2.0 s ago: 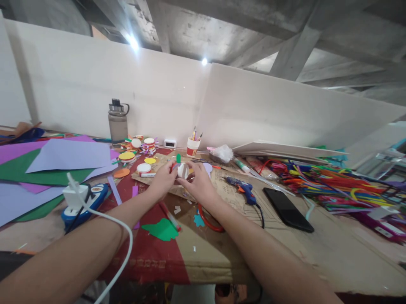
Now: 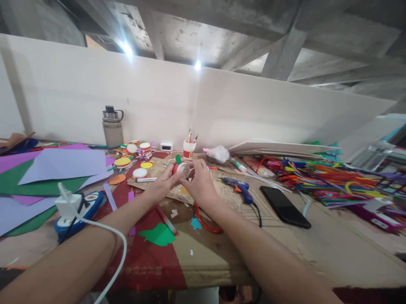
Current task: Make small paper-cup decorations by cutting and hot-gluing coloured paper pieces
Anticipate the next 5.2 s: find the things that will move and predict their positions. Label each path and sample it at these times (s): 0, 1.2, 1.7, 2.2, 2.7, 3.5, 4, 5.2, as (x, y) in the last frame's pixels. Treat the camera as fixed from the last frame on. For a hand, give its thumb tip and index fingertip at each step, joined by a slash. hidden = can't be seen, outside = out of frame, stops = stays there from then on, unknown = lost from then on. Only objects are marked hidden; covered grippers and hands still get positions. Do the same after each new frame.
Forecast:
red cup base with purple disc and green strip: hidden (180, 177) (179, 178) (179, 178) (179, 178) (178, 170) stops
right hand: (180, 176)/(184, 166) (188, 173)/(186, 169) (188, 173)/(186, 170) (187, 174)/(185, 171) (188, 174)/(185, 171) (188, 170)/(186, 168) (188, 167)/(187, 164) (180, 176)/(184, 162)

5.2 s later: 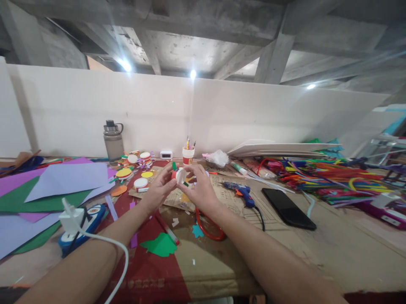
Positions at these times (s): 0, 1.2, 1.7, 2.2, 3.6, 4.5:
white paper-cup base: (181, 177) (181, 198) stops
red cup base with purple disc and green strip: (175, 176) (163, 173) (161, 175) (161, 174) (165, 172) (169, 173)
blue hot glue gun: (242, 191) (242, 191) hidden hidden (189, 171) (189, 171)
left hand: (178, 179)/(178, 163) (157, 168)/(165, 164) (167, 175)/(165, 169) (168, 177)/(163, 166) (162, 166)/(167, 165) (165, 168)/(171, 170)
right hand: (179, 184)/(182, 170) (189, 184)/(190, 179) unknown

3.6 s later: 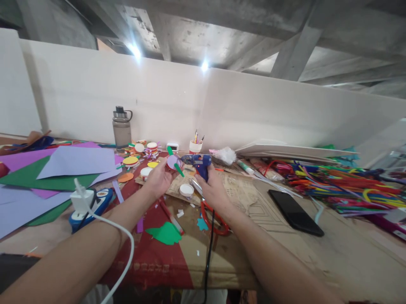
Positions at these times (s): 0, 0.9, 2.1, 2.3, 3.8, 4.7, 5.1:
blue hot glue gun: (200, 163) (200, 163) (200, 164) (200, 164) (201, 164) (195, 166) (193, 169)
right hand: (198, 174)/(198, 161) (197, 175)/(197, 161) (198, 177)/(197, 163) (198, 177)/(197, 163) (196, 176)/(196, 161) (193, 180)/(192, 164) (192, 182)/(190, 166)

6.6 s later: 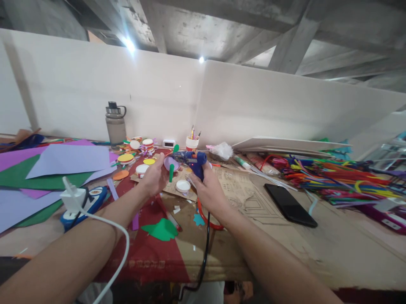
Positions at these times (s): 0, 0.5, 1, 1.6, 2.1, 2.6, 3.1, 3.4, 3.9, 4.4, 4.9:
white paper-cup base: (183, 186) (183, 186) (183, 186) (183, 186) (179, 187) (186, 166) stops
red cup base with purple disc and green strip: (171, 164) (171, 162) (164, 157) (169, 159) (167, 158) (174, 159) (180, 163) stops
blue hot glue gun: (195, 160) (199, 159) (219, 164) (233, 176) (244, 185) stops
left hand: (165, 152)/(176, 155) (164, 152)/(176, 154) (158, 150)/(166, 148) (163, 153)/(167, 150) (162, 152)/(168, 150) (171, 159)/(173, 151) (178, 165)/(182, 152) (179, 166)/(184, 153) (180, 166)/(186, 156) (180, 166)/(186, 158) (181, 167)/(188, 159)
right hand: (191, 173)/(190, 158) (193, 172)/(193, 158) (220, 170)/(217, 174) (219, 180)/(220, 181) (180, 189)/(183, 185) (185, 174)/(188, 156) stops

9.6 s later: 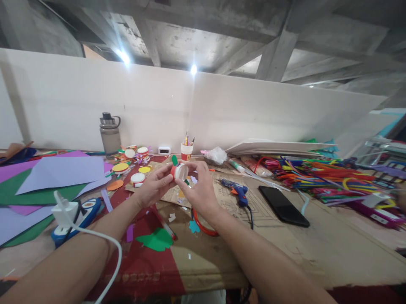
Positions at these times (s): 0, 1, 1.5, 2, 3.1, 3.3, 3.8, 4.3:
white paper-cup base: (181, 173) (182, 173) (178, 171) (175, 169) (179, 173) (179, 175) (180, 180) (171, 176)
red cup base with purple disc and green strip: (175, 171) (176, 172) (177, 173) (174, 173) (179, 176) (179, 177) (180, 181) (171, 178)
left hand: (173, 176)/(178, 164) (174, 176)/(179, 164) (169, 168)/(177, 164) (168, 166)/(177, 163) (179, 177)/(182, 167) (180, 178)/(182, 169) (181, 178)/(184, 177) (169, 173)/(168, 174)
right hand: (179, 179)/(185, 166) (180, 179)/(184, 167) (184, 171)/(187, 165) (188, 168)/(187, 167) (184, 176)/(183, 172) (183, 176)/(183, 175) (182, 179)/(183, 178) (186, 171)/(184, 177)

